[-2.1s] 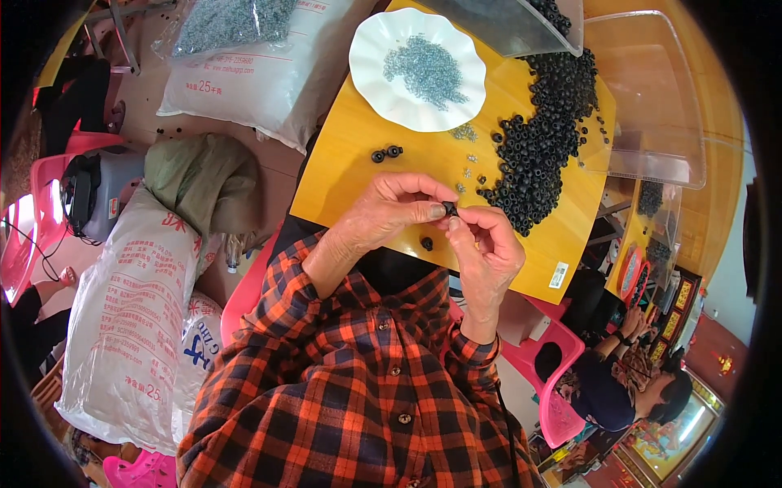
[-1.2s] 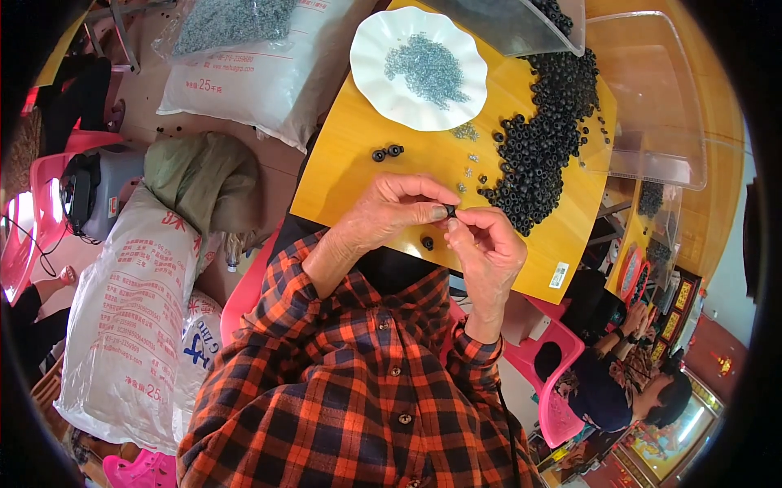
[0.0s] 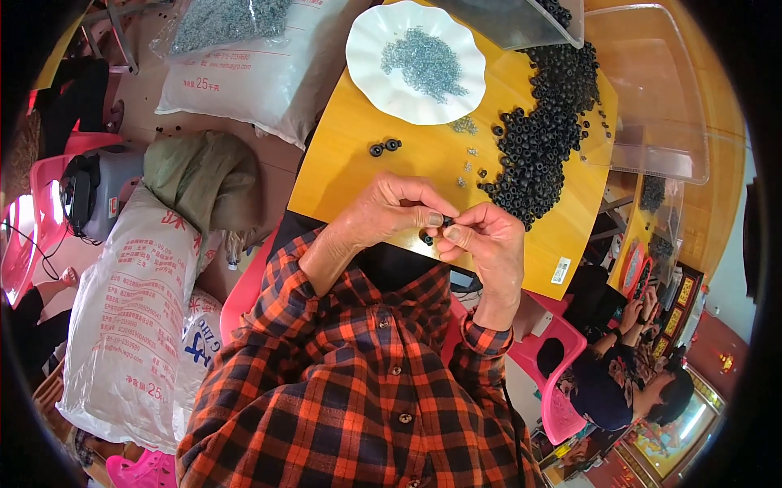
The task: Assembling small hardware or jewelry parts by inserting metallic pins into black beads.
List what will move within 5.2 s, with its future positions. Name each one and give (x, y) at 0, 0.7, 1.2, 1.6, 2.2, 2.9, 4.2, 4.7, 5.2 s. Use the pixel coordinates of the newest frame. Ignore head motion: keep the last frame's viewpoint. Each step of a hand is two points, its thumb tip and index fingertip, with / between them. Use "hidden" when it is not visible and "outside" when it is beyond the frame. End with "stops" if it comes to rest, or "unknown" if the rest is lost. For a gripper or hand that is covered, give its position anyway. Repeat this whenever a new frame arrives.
black round bead: (447, 222) (447, 207) (445, 212) (400, 169) (392, 161) hidden (391, 160) stops
left hand: (439, 219)/(449, 214) (436, 205)/(449, 197) (438, 210)/(449, 201) (399, 177)/(397, 166) (386, 170)/(389, 153) (441, 171)/(447, 153) (447, 161)/(456, 149) (451, 159)/(454, 154) (462, 177)/(463, 170)
right hand: (448, 225)/(454, 222) (454, 212)/(453, 213) (455, 212)/(452, 216) (460, 227)/(458, 229) (471, 224)/(471, 225) (479, 194)/(484, 190) unknown

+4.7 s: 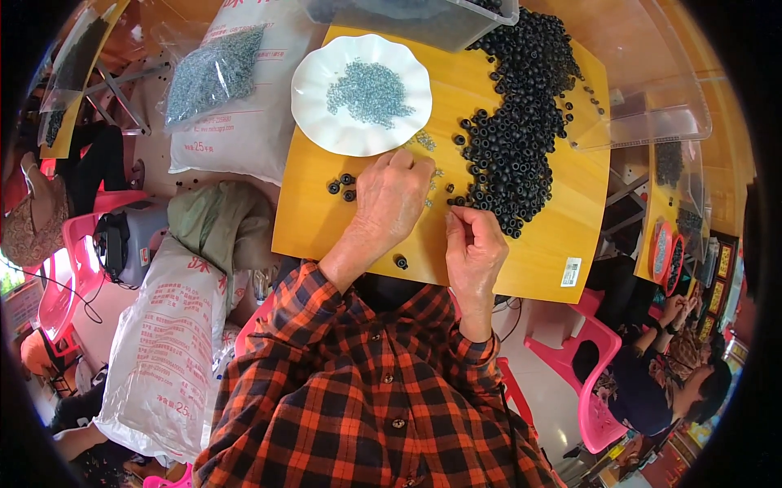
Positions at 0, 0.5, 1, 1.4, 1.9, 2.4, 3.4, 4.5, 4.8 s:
small metal pin: hidden hidden (446, 236) (461, 241) (463, 241) (464, 241) (461, 239) (447, 228) (437, 233)
left hand: (417, 180)/(420, 174) (425, 196)/(426, 189) (440, 232)/(436, 234) (451, 211)/(448, 207) (464, 196)/(474, 187) (469, 223)/(477, 219) (467, 177)/(471, 176) (411, 222)/(425, 203) (413, 236)/(421, 213)
right hand: (457, 215)/(459, 211) (448, 232)/(453, 226) (450, 243)/(455, 234) (464, 245)/(469, 243) (467, 246)/(472, 244) (465, 249)/(471, 247) (466, 247)/(471, 245) (450, 239)/(455, 229) (437, 243)/(443, 232)

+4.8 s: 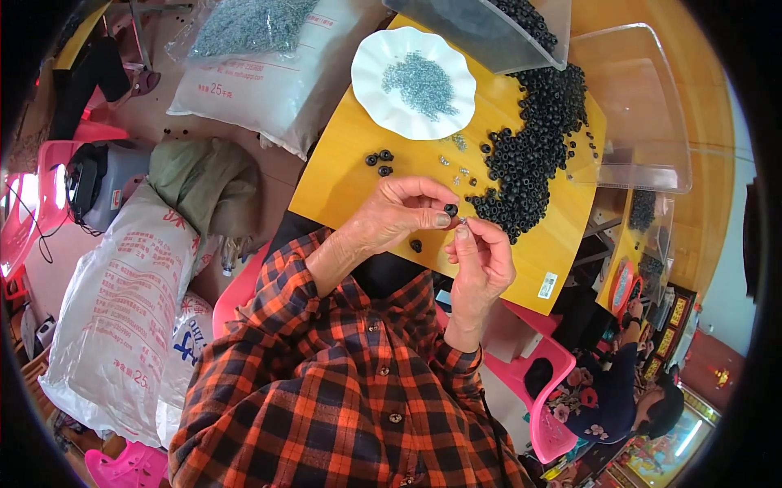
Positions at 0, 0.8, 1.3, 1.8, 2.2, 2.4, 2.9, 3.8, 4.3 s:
black round bead: (451, 210) (448, 218) (443, 214) (443, 212) (443, 210) (442, 213) (441, 215) (442, 217) (440, 226)
left hand: (441, 221)/(452, 201) (435, 220)/(451, 209) (431, 214)/(446, 204) (432, 211)/(448, 204) (432, 209)/(449, 203) (431, 211)/(448, 203) (431, 215)/(447, 207) (432, 218)/(446, 211) (432, 227)/(447, 223)
right hand: (462, 231)/(469, 222) (456, 239)/(463, 232) (448, 228)/(454, 220) (455, 224)/(453, 219) (454, 222)/(453, 218) (450, 222)/(451, 218) (449, 224)/(452, 221) (447, 226)/(451, 226) (448, 232)/(447, 236)

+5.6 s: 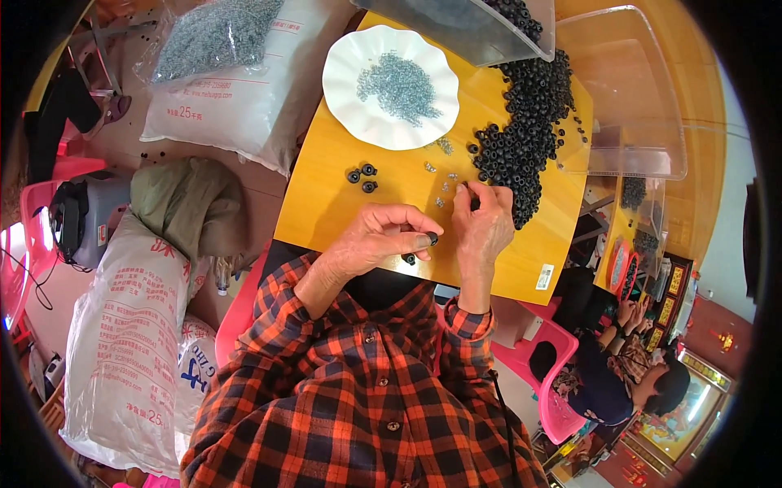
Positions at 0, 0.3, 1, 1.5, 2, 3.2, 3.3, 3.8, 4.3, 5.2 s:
small black plug: hidden hidden (451, 225) (436, 231) (433, 232) hidden hidden hidden hidden hidden
left hand: (422, 239)/(435, 233) (421, 236)/(433, 231) (416, 226)/(431, 216) (418, 224)/(431, 213) (418, 228)/(432, 216) (423, 238)/(435, 231) (423, 238)/(435, 231) (423, 242)/(433, 234) (421, 234)/(433, 230) (422, 240)/(427, 223)
right hand: (466, 188)/(474, 186) (467, 193)/(472, 190) (453, 233)/(457, 222) (438, 242)/(445, 233) (435, 242)/(441, 232) (438, 247)/(442, 240) (437, 245)/(442, 239) (434, 245)/(441, 240) (435, 242)/(438, 242) (439, 234)/(433, 237)

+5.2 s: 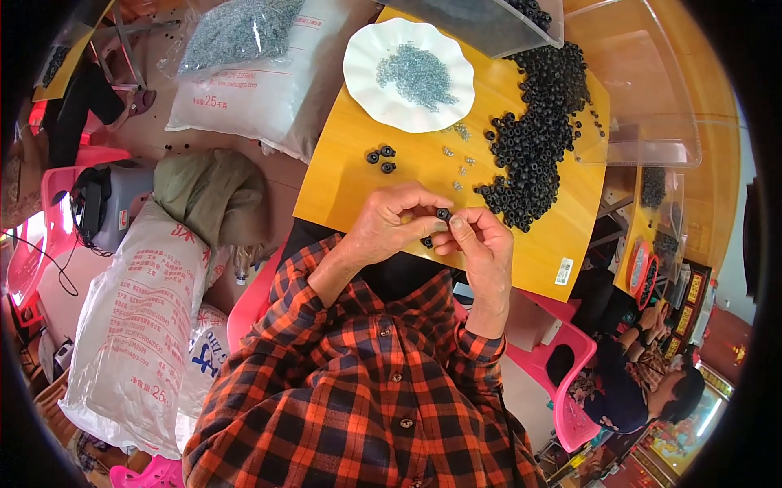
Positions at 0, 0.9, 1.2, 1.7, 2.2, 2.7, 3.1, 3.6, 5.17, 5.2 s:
black round bead: (442, 213) (407, 179) stops
black round bead: hidden (482, 191) (482, 192) (483, 191) (482, 205) (460, 216) (459, 215) (450, 215) (345, 142) (345, 141)
left hand: (439, 223)/(445, 206) (404, 191)/(403, 175) (403, 189)/(402, 172) (405, 190)/(404, 171) (432, 209)/(435, 194) (442, 218)/(457, 205) (446, 228)/(458, 207) (438, 220)/(450, 207) (343, 152)/(340, 137) (343, 151)/(341, 137)
right hand: (456, 217)/(450, 221) (484, 212)/(488, 209) (484, 202)/(489, 192) (484, 201)/(490, 188) (484, 214)/(485, 200) (472, 220)/(462, 210) (470, 219)/(458, 212) (473, 217)/(455, 218) (463, 228)/(460, 225) (463, 228)/(460, 225)

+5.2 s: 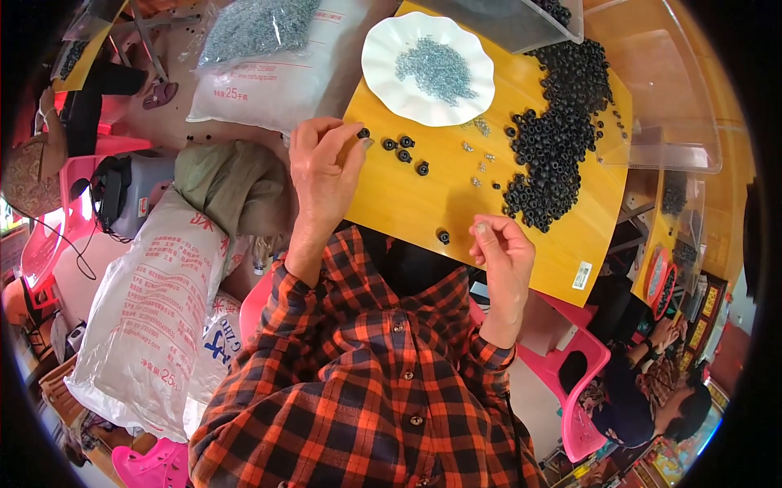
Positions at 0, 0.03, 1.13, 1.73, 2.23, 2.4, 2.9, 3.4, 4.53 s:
black round bead: (444, 237) (444, 237) (444, 237) (395, 197) (354, 165) (348, 156) (349, 143) stops
black round bead: hidden hidden hidden hidden hidden hidden (543, 190) (522, 200) (453, 196)
left hand: (361, 143)/(358, 128) (361, 142)/(358, 128) (397, 180)/(402, 166) (431, 240)/(440, 234) (357, 172)/(356, 153) (353, 164)/(349, 143) (353, 155)/(348, 128) (451, 199)/(461, 183) (447, 206)/(458, 187)
right hand: (481, 224)/(478, 220) (481, 224)/(478, 221) (508, 227)/(509, 223) (515, 224)/(517, 221) (544, 191)/(552, 184) (541, 187)/(548, 181) (543, 197)/(551, 188) (532, 208)/(529, 194) (454, 233)/(459, 224)

